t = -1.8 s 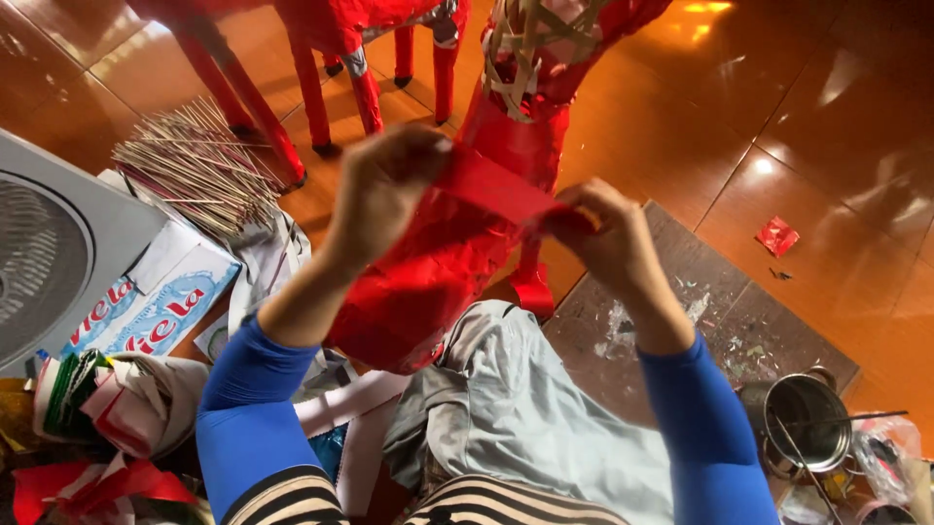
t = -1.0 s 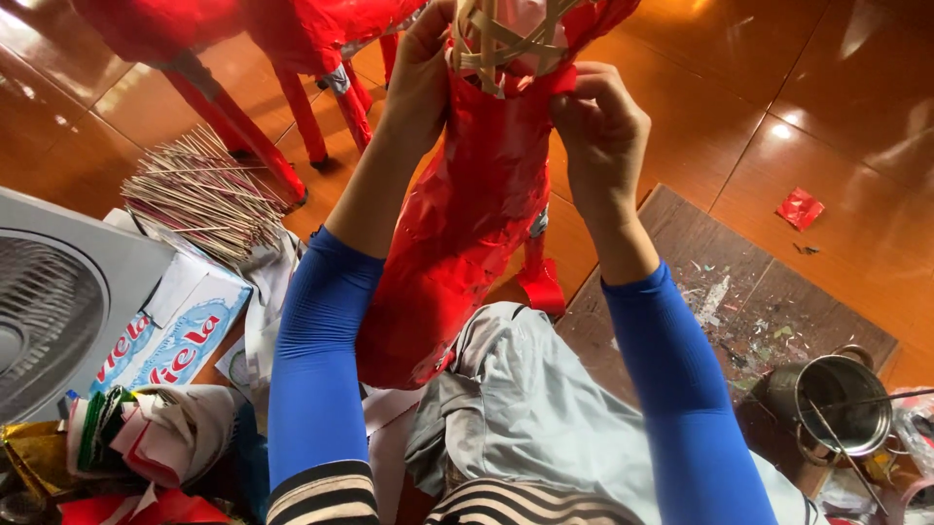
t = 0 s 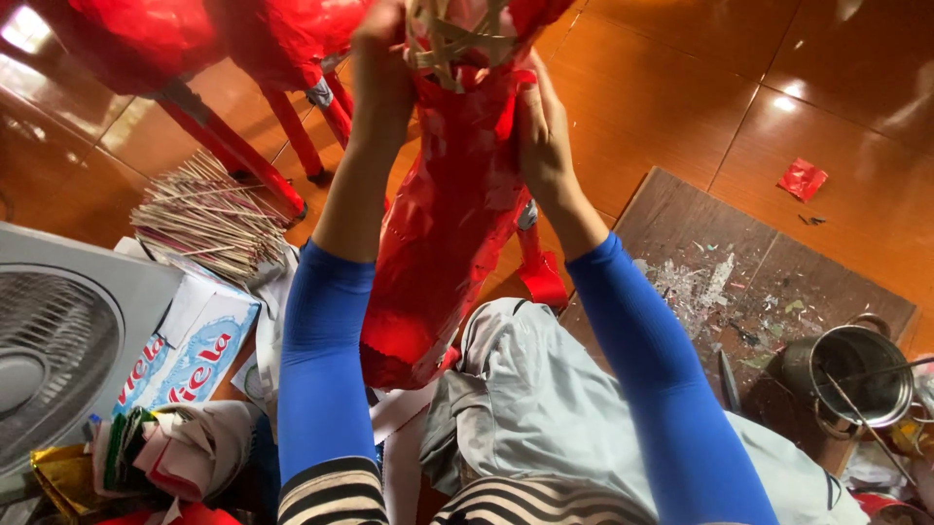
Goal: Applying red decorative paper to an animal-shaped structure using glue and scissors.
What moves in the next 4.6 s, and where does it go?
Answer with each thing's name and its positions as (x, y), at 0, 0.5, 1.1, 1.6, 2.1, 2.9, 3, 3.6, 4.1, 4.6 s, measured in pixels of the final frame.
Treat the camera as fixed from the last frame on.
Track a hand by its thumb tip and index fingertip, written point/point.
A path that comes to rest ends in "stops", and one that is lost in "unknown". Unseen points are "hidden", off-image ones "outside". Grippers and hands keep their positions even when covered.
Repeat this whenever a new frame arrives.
red paper strip: (467, 111) (461, 104) (456, 96) (447, 105) hidden hidden hidden hidden hidden hidden
stack of red paper strips: (543, 280) (543, 280) (543, 280) (543, 280) (543, 280) (621, 308) (631, 317) (620, 350) (597, 340) (589, 260)
red paper strip: hidden hidden hidden hidden hidden hidden hidden hidden (653, 365) (691, 404)
left hand: (404, 29)/(421, 32) (377, 34)/(432, 30) (381, 47)/(439, 57) (373, 36)/(447, 44) (335, 260)/(370, 220) (602, 306)/(606, 298) (615, 312)/(613, 306) (607, 326)/(612, 328) (595, 335)/(593, 322) (579, 244)/(574, 229)
right hand: (528, 79)/(512, 45) (467, 132)/(528, 72) (461, 121)/(525, 56) (478, 121)/(523, 58) (654, 288)/(631, 289) (633, 400)/(620, 385) (622, 387)/(619, 367) (634, 374)/(633, 367) (657, 374)/(660, 371) (707, 402)/(717, 393)

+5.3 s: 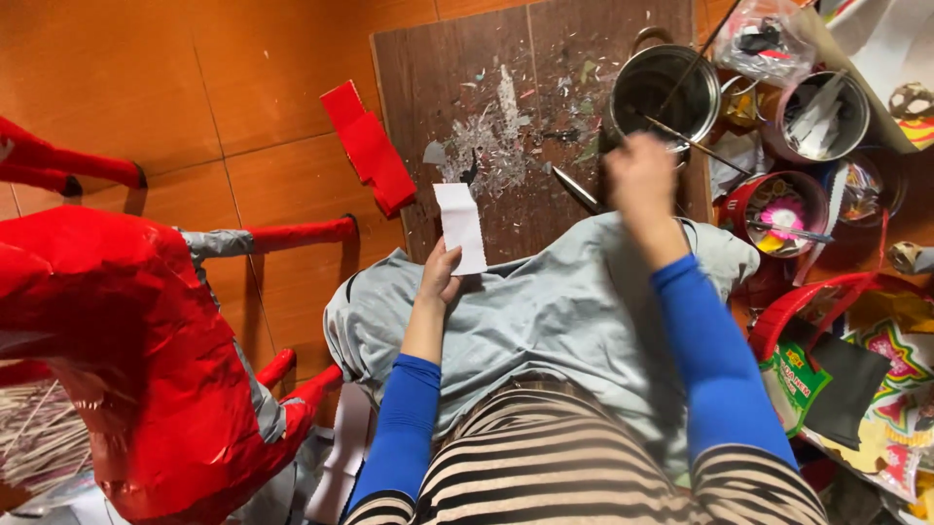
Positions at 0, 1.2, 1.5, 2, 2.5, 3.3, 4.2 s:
thin glue brush with white tip: (698, 149) (487, 231) (465, 216) (478, 291) (482, 227) (485, 220) (651, 130)
left hand: (461, 244)/(464, 227) (464, 245)/(469, 236) (466, 252)/(472, 249) (461, 243)/(470, 241) (458, 250)/(466, 249) (462, 254)/(472, 251) (461, 247)/(474, 239)
right hand: (615, 159)/(620, 150) (525, 256)/(512, 236) (504, 251)/(485, 230) (517, 327)/(499, 306) (511, 266)/(500, 240) (517, 252)/(502, 229) (631, 174)/(647, 153)

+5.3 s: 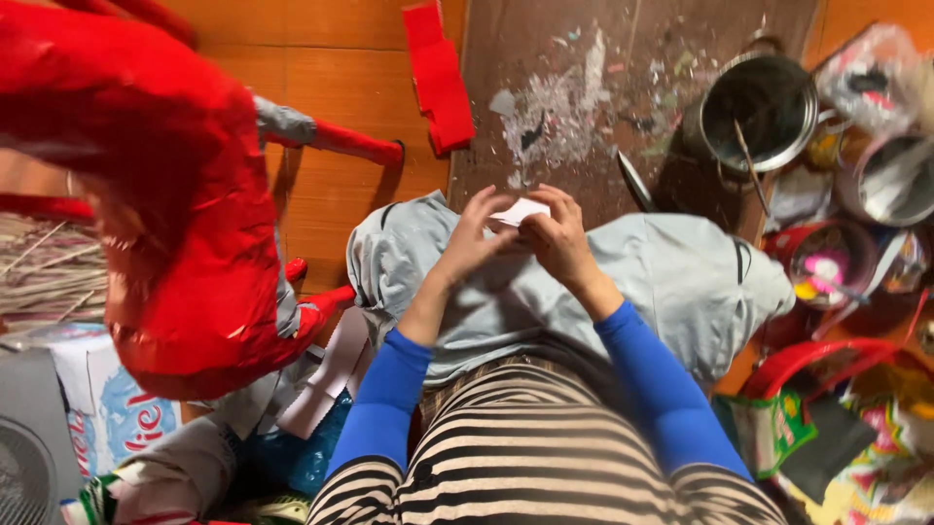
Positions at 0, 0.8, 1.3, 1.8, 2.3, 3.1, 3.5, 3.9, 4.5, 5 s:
red paper strip: (520, 213) outside outside outside outside outside outside hidden hidden hidden
left hand: (506, 221)/(500, 193) outside outside outside outside outside outside outside (464, 135)/(432, 108) (443, 125)/(436, 125)
right hand: (525, 228)/(527, 222) (79, 133)/(42, 111) outside outside outside outside outside (347, 119)/(339, 47) (673, 285)/(651, 234) (681, 265)/(650, 221)

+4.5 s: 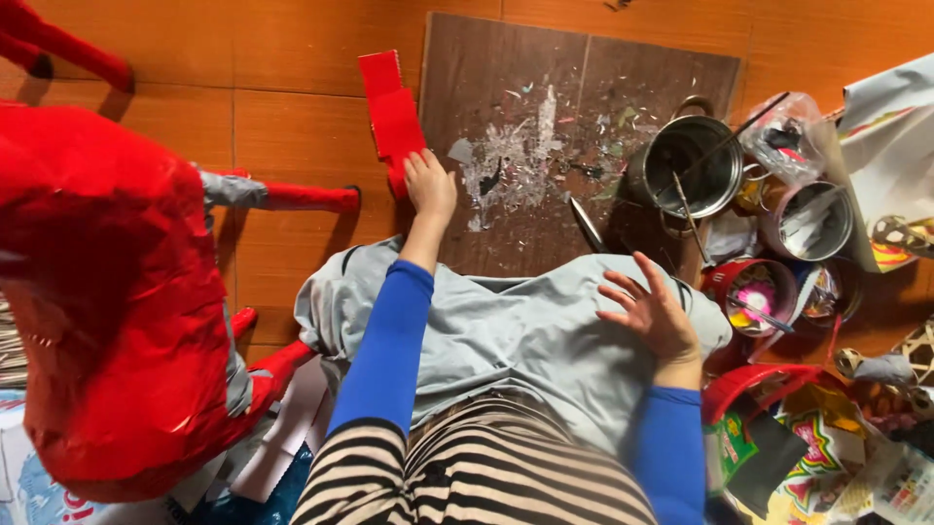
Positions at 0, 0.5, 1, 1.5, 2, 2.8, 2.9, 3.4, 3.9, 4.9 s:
red paper strip: hidden (416, 136) (434, 183) (465, 210) (486, 216) (491, 222) (492, 223) (485, 225) (485, 221) (485, 233)
thin glue brush with white tip: (690, 217) (690, 217) (690, 217) (690, 217) (687, 176) (658, 173) (632, 198) (493, 208) (499, 288) (513, 231)
left hand: (452, 172)/(423, 147) (431, 162)/(424, 162) (436, 205)/(431, 185) (460, 231)/(453, 198) (478, 231)/(487, 230) (480, 235)/(489, 231) (479, 237)/(488, 232) (478, 245)/(485, 240) (472, 238)/(486, 237) (473, 247)/(487, 246)
right hand: (667, 297)/(638, 255) (671, 280)/(635, 244) (547, 273)/(542, 238) (545, 257)/(551, 236) (678, 223)/(682, 197) (645, 220)/(633, 211) (635, 220)/(623, 212) (523, 250)/(513, 229) (532, 328)/(521, 311) (542, 274)/(535, 249)

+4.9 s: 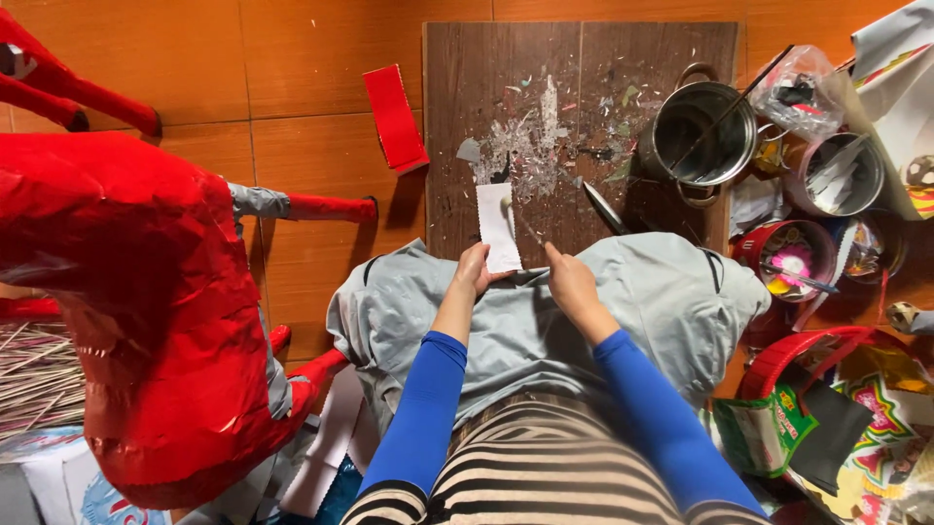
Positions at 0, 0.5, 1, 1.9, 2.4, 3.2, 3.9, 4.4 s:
red paper strip: (498, 227) (497, 228) (499, 224) (527, 226) (541, 271) outside outside outside
thin glue brush with white tip: (525, 223) (511, 219) (520, 283) (711, 187) stops
left hand: (488, 243)/(501, 241) (487, 243)/(500, 240) (484, 235)/(498, 237) (501, 226)/(523, 221) (526, 283)/(527, 263) outside outside outside
right hand: (559, 264)/(550, 240) (536, 260)/(528, 237) (564, 317)/(550, 296) (557, 264)/(543, 258) (558, 291)/(564, 275) (64, 265)/(59, 263) outside outside

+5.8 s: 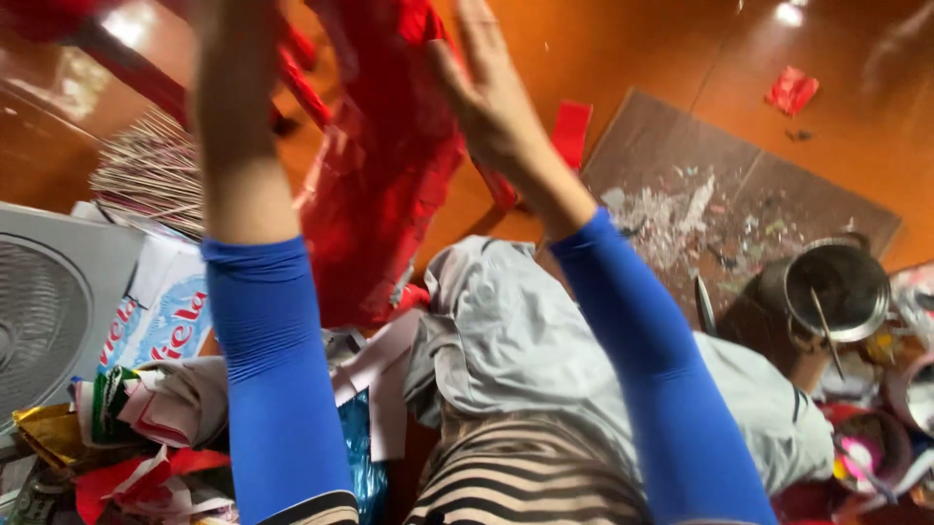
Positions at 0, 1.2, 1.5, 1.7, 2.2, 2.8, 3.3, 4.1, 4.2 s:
red paper strip: hidden (563, 184) (582, 257) (602, 302) (579, 289) (607, 325) (595, 257) (587, 223) (598, 233)
thin glue brush with white tip: (826, 331) (826, 331) (826, 331) (826, 331) (826, 331) (826, 331) (826, 331) (809, 323) (803, 315)
left hand: outside/(334, 29) (562, 205)/(563, 205) (575, 253)/(576, 242) (588, 297)/(603, 286) (561, 278)/(577, 275) (585, 318)/(592, 325) (582, 253)/(588, 256) (575, 237)/(580, 218) (594, 241)/(603, 222)
right hand: (443, 56)/outside (796, 401)/(758, 357) (762, 383)/(734, 349) (630, 345)/(654, 310) (611, 345)/(623, 330) (607, 322)/(605, 299) (726, 313)/(729, 290) (775, 351)/(798, 344) (763, 348)/(775, 338)

